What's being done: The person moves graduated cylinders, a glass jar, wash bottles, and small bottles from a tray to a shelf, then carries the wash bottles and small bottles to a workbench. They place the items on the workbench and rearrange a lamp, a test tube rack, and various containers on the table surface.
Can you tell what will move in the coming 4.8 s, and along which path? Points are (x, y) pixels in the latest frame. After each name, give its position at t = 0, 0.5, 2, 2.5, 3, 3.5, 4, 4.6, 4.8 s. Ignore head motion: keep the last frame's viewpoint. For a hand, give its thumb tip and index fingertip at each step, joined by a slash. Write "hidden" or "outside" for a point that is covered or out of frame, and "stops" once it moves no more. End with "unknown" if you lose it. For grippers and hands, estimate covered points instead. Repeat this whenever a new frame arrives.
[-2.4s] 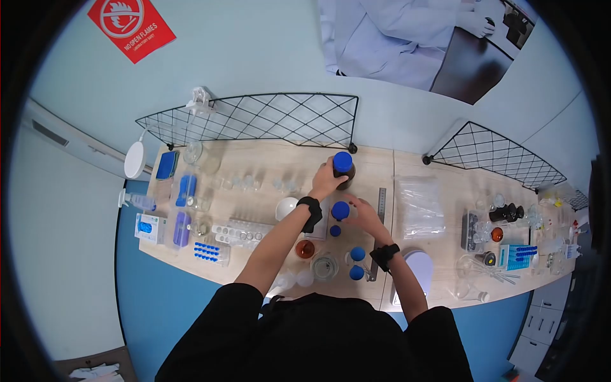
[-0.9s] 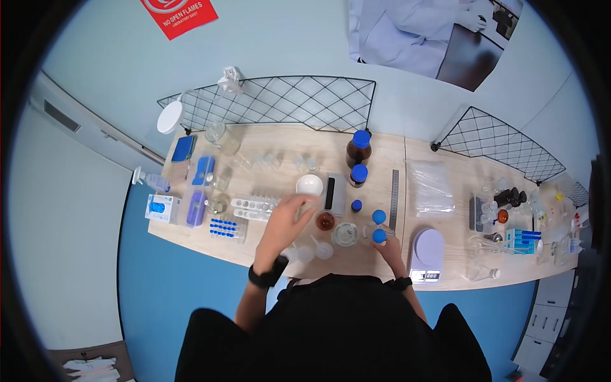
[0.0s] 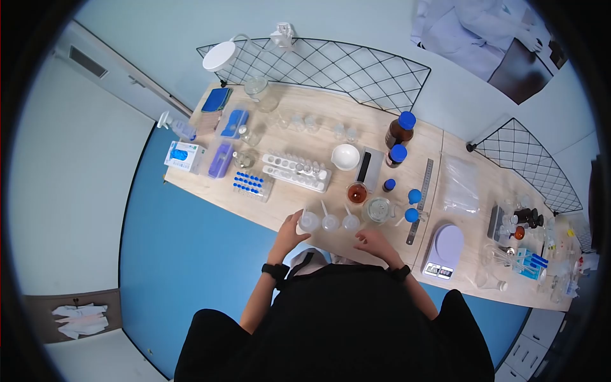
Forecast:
translucent plastic wash bottle: (308, 223) (300, 219) (271, 203) (305, 103) (331, 107) stops
translucent plastic wash bottle: (330, 223) (330, 223) (311, 211) (354, 107) (356, 119) stops
left hand: (309, 236)/(305, 210) (302, 231)/(297, 209) (269, 207)/(275, 196) (297, 105)/(305, 94) (327, 106)/(335, 100) (328, 106)/(338, 103) (326, 105)/(341, 97) (291, 155)/(299, 135) (299, 174)/(308, 159)
right hand: (355, 246)/(357, 235) (336, 241)/(336, 233) (323, 210)/(324, 208) (365, 97)/(361, 94) (362, 106)/(360, 104) (362, 112)/(358, 108) (364, 111)/(359, 101) (357, 211)/(365, 207) (348, 223)/(356, 221)

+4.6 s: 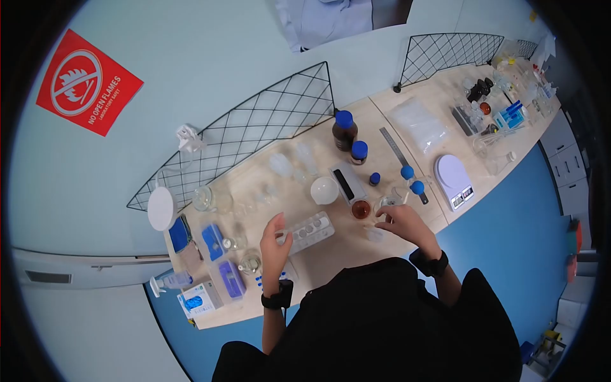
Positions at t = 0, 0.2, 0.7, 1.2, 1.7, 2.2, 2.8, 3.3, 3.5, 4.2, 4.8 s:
translucent plastic wash bottle: (374, 233) (376, 235) (353, 240) (260, 191) (250, 175) (251, 179) stops
white test tube rack: (305, 232) (305, 232) (305, 232) (305, 232) (305, 232) (305, 232) (305, 232) (305, 232) (305, 232) (298, 236) (288, 232)
left hand: (290, 233)/(281, 213) (310, 242)/(306, 224) (354, 247)/(354, 230) (246, 189)/(247, 183) (241, 168)/(241, 166) (243, 176)/(243, 171) (245, 178)/(241, 171) (234, 204)/(227, 194) (253, 231)/(247, 225) (262, 240)/(270, 245) (252, 240)/(247, 242)
right hand: (380, 226)/(381, 217) (378, 239)/(381, 231) (360, 236)/(351, 232) (281, 177)/(276, 168) (262, 156)/(268, 148) (264, 152)/(266, 153) (262, 154)/(265, 154) (257, 148)/(264, 142) (284, 176)/(292, 173) (315, 214)/(322, 218) (321, 225)/(325, 205)

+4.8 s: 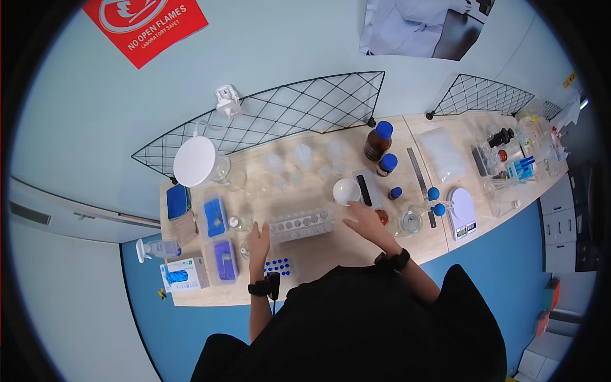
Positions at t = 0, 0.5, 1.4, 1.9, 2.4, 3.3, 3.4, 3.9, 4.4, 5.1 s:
small amber glass jar: (382, 217) (375, 218) (356, 155) stops
clear glass jar: (411, 222) (411, 222) (411, 222) (411, 222) (411, 222) (408, 224) (407, 223) (403, 214) (404, 204) (410, 194)
pair of blue-capped clear cylinders: (434, 202) (434, 202) (434, 202) (434, 202) (434, 202) (434, 202) (434, 202) (434, 202) (438, 204) (412, 226)
left hand: (266, 224)/(257, 225) (280, 241)/(269, 231) (279, 229)/(273, 215) (287, 227)/(282, 210) (384, 241)/(383, 213) (417, 235)/(404, 215) (415, 233)/(404, 213) (412, 224)/(402, 203) (414, 218)/(403, 194) (358, 275)/(341, 269)
right hand: (343, 224)/(349, 205) (374, 220)/(375, 207) (358, 160)/(353, 144) (359, 157)/(358, 140) (427, 244)/(427, 240) (423, 195)/(416, 181) (415, 194)/(407, 180) (400, 186)/(393, 175) (426, 217)/(422, 205) (408, 237)/(403, 221)

